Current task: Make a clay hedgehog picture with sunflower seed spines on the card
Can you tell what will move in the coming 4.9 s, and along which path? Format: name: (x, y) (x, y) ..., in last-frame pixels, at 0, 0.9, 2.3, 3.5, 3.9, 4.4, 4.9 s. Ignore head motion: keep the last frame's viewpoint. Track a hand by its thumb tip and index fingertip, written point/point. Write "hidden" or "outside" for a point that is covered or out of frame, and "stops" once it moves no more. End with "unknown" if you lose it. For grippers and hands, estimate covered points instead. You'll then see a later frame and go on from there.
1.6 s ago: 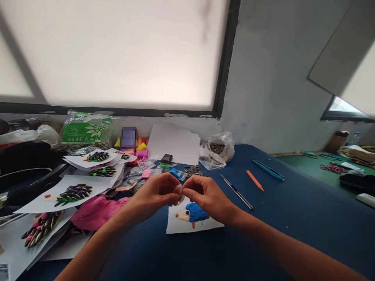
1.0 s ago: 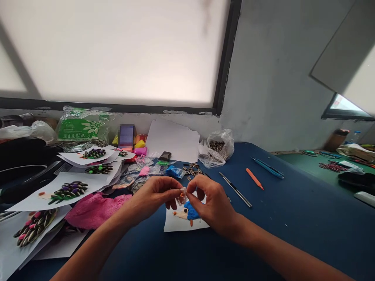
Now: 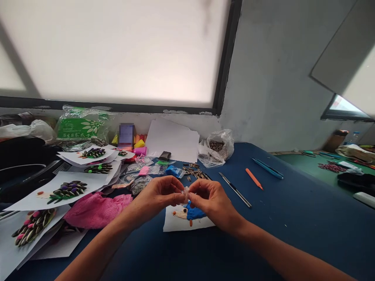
small clear bag of orange clay: (185, 195) (183, 193) (152, 189) stops
small orange clay piece: hidden hidden (189, 187) (191, 192) (187, 193) (201, 214) hidden
left hand: (189, 196)/(186, 193) (182, 198)/(182, 196) (193, 185)/(197, 199) (193, 194)/(189, 199) (192, 194)/(192, 205) (183, 220)/(196, 198) (182, 225)/(193, 203)
right hand: (185, 194)/(186, 198) (186, 188)/(187, 196) (188, 190)/(193, 191) (189, 190)/(189, 191) (188, 197)/(183, 198) (203, 212)/(200, 218) (204, 214)/(204, 224)

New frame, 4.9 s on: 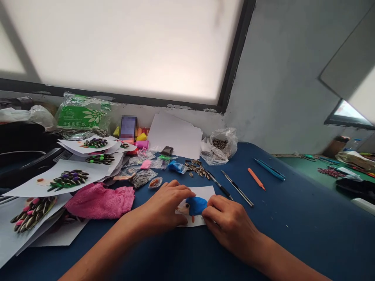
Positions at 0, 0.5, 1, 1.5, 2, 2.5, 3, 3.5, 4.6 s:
left hand: (184, 220)/(196, 199) (181, 220)/(196, 198) (181, 220)/(196, 198) (181, 219)/(195, 198) (181, 219)/(195, 198) (172, 181)/(178, 179) (164, 178)/(169, 179) (173, 187)/(179, 190) (176, 190)/(177, 194)
right hand: (207, 211)/(206, 221) (205, 211)/(207, 222) (207, 219)/(204, 225) (210, 224)/(202, 223) (211, 222)/(203, 220) (219, 206)/(212, 212) (198, 179)/(200, 189) (213, 177)/(212, 182) (210, 181)/(206, 184)

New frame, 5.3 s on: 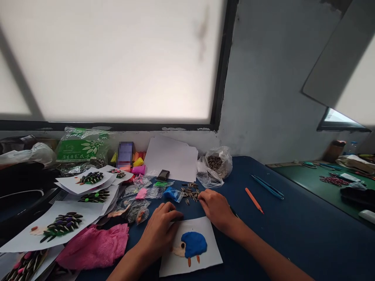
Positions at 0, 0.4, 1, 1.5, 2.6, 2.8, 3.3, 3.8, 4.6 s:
sunflower seed: (199, 198) (188, 226) (183, 233) (183, 233) (188, 217) (195, 205) hidden hidden hidden
sunflower seed: hidden hidden hidden hidden hidden hidden (184, 197) (187, 229) (183, 233)
right hand: (201, 199)/(197, 202) (190, 224)/(186, 227) (187, 231)/(181, 235) (186, 232)/(181, 236) (192, 216)/(188, 219) (196, 206)/(194, 209) (186, 200)/(184, 201) (191, 227)/(186, 230) (187, 230)/(181, 235)

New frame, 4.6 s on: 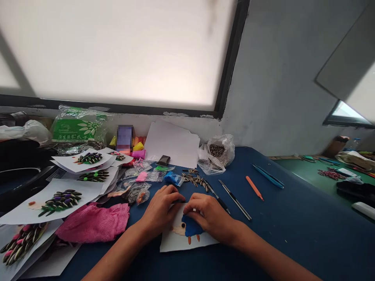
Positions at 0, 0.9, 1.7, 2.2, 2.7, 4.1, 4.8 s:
sunflower seed: (185, 215) (184, 217) (186, 210) (184, 209) (190, 206) (184, 216) (186, 214)
right hand: (189, 213)/(183, 217) (187, 214)/(183, 220) (194, 203)/(188, 208) (185, 210)/(184, 211) (192, 203)/(191, 208) (188, 213)/(185, 218) (191, 208)/(184, 212)

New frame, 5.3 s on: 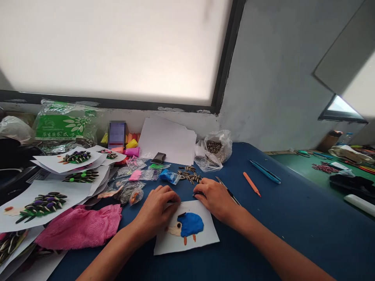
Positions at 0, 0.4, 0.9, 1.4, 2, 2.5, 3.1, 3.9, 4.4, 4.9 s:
sunflower seed: (195, 194) (191, 201) (181, 218) stops
sunflower seed: hidden hidden hidden hidden hidden hidden hidden (202, 184) (202, 186) (195, 191)
left hand: (176, 202)/(180, 206) (176, 202)/(180, 206) (176, 203)/(180, 205) (176, 203)/(180, 206) (174, 204)/(179, 205) (182, 211)/(180, 211) (183, 214)/(181, 217) (175, 205)/(181, 208) stops
right hand: (196, 194)/(194, 195) (194, 199)/(188, 203) (185, 215)/(182, 220) (185, 214)/(186, 220) (185, 215)/(187, 221) (196, 198)/(196, 204) (203, 188)/(202, 193) (207, 186)/(202, 187) (206, 187)/(203, 191) (199, 194)/(194, 197)

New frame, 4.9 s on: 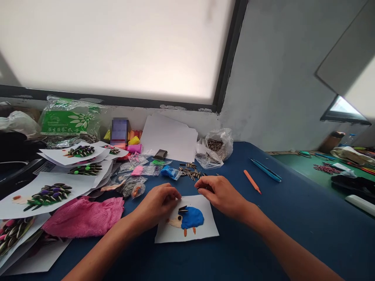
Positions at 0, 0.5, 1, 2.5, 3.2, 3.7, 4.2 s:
sunflower seed: (196, 187) (189, 212) (186, 213) stops
right hand: (200, 189)/(195, 192) (192, 212)/(187, 219) (190, 212)/(188, 216) (191, 212)/(190, 216) (211, 180)/(207, 182) (200, 179)/(199, 179) (206, 181)/(202, 182)

